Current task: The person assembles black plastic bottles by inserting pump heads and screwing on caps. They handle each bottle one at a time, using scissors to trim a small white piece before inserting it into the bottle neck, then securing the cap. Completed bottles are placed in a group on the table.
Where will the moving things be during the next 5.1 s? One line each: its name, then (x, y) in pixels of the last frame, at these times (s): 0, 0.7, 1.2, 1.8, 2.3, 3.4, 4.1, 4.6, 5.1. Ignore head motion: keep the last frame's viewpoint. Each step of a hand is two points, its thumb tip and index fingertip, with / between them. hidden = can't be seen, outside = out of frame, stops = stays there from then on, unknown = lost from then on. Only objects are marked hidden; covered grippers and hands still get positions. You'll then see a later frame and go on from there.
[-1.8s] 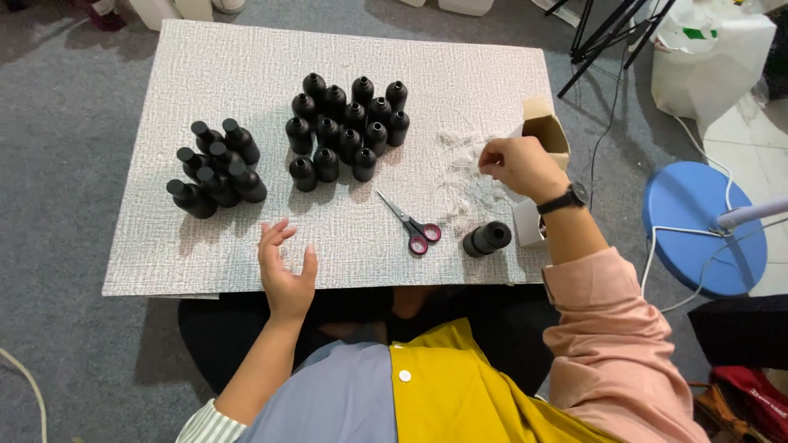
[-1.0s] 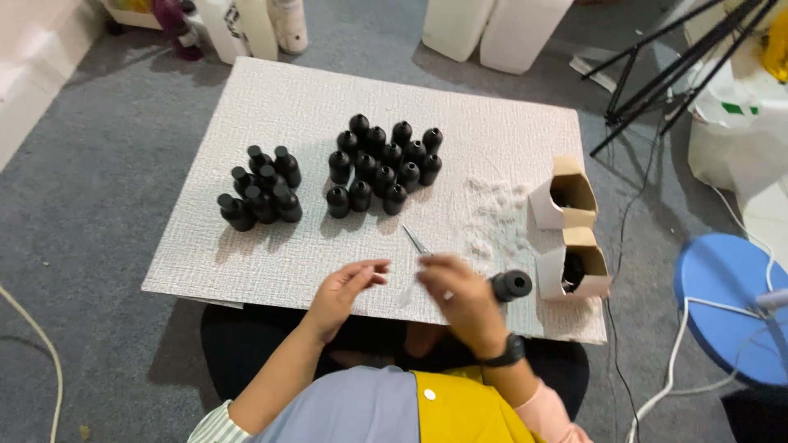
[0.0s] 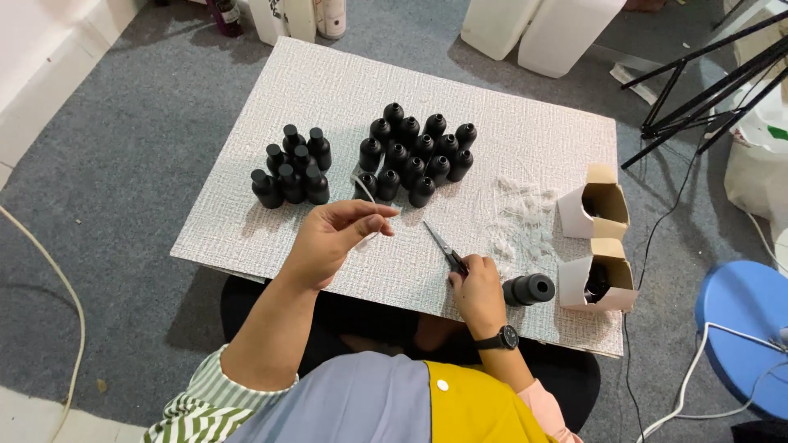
scissors with red and black handles: (452, 257) (450, 262) (439, 259) (438, 242) (444, 243) (432, 258) (434, 260) (453, 257) (444, 263)
white pump head with thin tube: (373, 209) (375, 272) (383, 273) (384, 230) (395, 218) (402, 230) (404, 254) (402, 252) (406, 235)
left hand: (382, 219)/(390, 208) (380, 261)/(388, 254) (380, 261)/(388, 253) (400, 234)/(409, 232) (397, 232)/(410, 209) (407, 247)/(412, 223) (396, 225)/(403, 226) (392, 229)/(397, 232) (407, 233)/(402, 223)
right hand: (454, 274)/(466, 264) (456, 281)/(468, 279) (438, 284)/(441, 278) (422, 261)/(435, 246) (422, 264)/(432, 253) (409, 285)/(424, 264) (411, 286)/(427, 265) (431, 281)/(450, 252) (424, 294)/(440, 265)

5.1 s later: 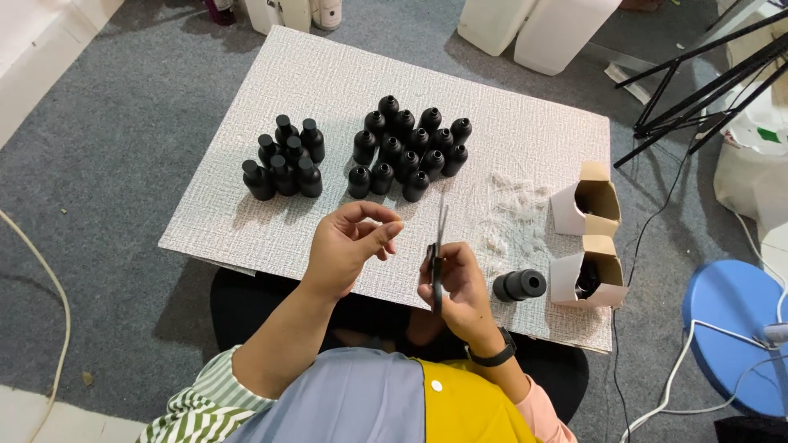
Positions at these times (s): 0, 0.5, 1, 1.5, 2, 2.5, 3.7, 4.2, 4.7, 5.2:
scissors with red and black handles: (437, 257) (424, 260) (422, 261) (421, 259) (419, 259) (420, 257) (435, 260) (455, 252) (457, 252) (430, 260)
white pump head with thin tube: (399, 229) (411, 231) (414, 237) (413, 240) (413, 243) (412, 243) (428, 246) (444, 238) (444, 236) (414, 221)
left hand: (400, 227)/(395, 217) (415, 241)/(410, 228) (417, 244)/(413, 232) (417, 246)/(413, 234) (414, 250)/(414, 238) (413, 249)/(412, 241) (425, 251)/(425, 244) (445, 240)/(444, 234) (445, 237)/(444, 232) (407, 206)/(414, 202)
right hand: (417, 288)/(433, 260) (407, 293)/(431, 268) (405, 293)/(429, 269) (404, 289)/(425, 271) (404, 288)/(421, 272) (403, 288)/(423, 273) (420, 284)/(438, 282) (434, 262)/(443, 273) (437, 260)/(445, 275) (424, 279)/(437, 290)

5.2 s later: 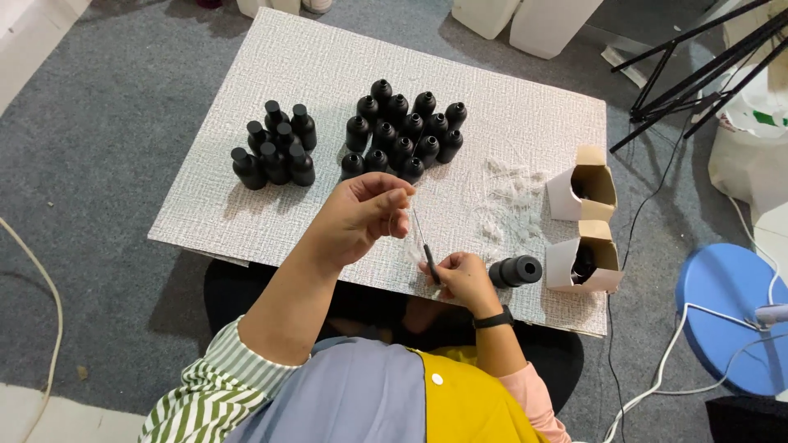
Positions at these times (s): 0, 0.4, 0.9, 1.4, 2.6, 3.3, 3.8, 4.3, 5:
scissors with red and black handles: (426, 249) (453, 238) (438, 257) stops
white pump head with thin tube: (409, 209) (377, 214) (381, 226) (444, 245) (476, 246) (448, 245) (426, 240) (417, 242) (410, 251)
black plastic bottle: (352, 166) (352, 166) (352, 166) (352, 166) (357, 215) (354, 222) (358, 233) (361, 241) (373, 251)
left hand: (402, 193)/(409, 189) (373, 192)/(379, 187) (368, 209)/(371, 208) (365, 198)/(349, 172) (372, 237)/(355, 198) (369, 249)/(359, 204) (371, 260)/(368, 213) (372, 264)/(371, 218) (383, 262)/(387, 237)
right hand: (420, 268)/(434, 279) (452, 251)/(461, 260) (440, 241)/(428, 229) (443, 252)/(446, 236) (478, 259)/(492, 248) (461, 257)/(468, 241) (447, 241)/(437, 234) (429, 245)/(420, 242) (415, 250)/(407, 249)

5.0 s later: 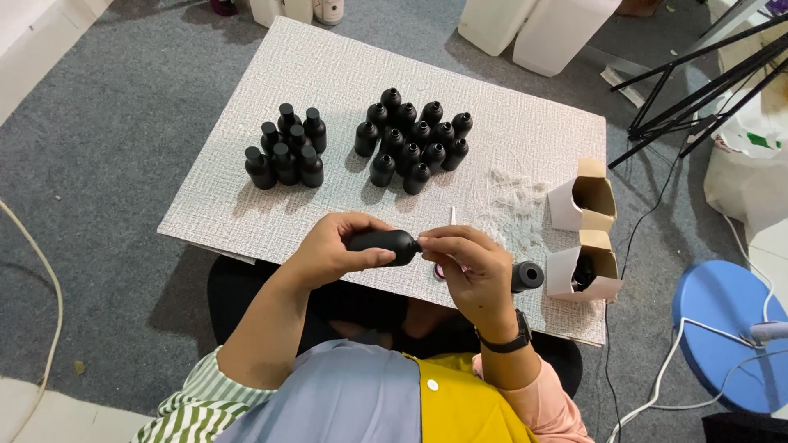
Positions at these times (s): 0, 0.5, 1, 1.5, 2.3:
white pump head with thin tube: (421, 246) (424, 241) (421, 241) (423, 244) (394, 260)
black plastic bottle: (383, 247) (386, 253) (385, 255) (392, 263) (377, 269)
left hand: (394, 257)/(397, 234) (386, 231)/(400, 247) (388, 225)/(401, 254) (399, 250)/(408, 257) (390, 250)/(394, 253)
right hand: (426, 246)/(419, 244) (422, 240)/(421, 233) (420, 239)/(417, 236) (422, 245)/(419, 233) (506, 255)/(507, 227)

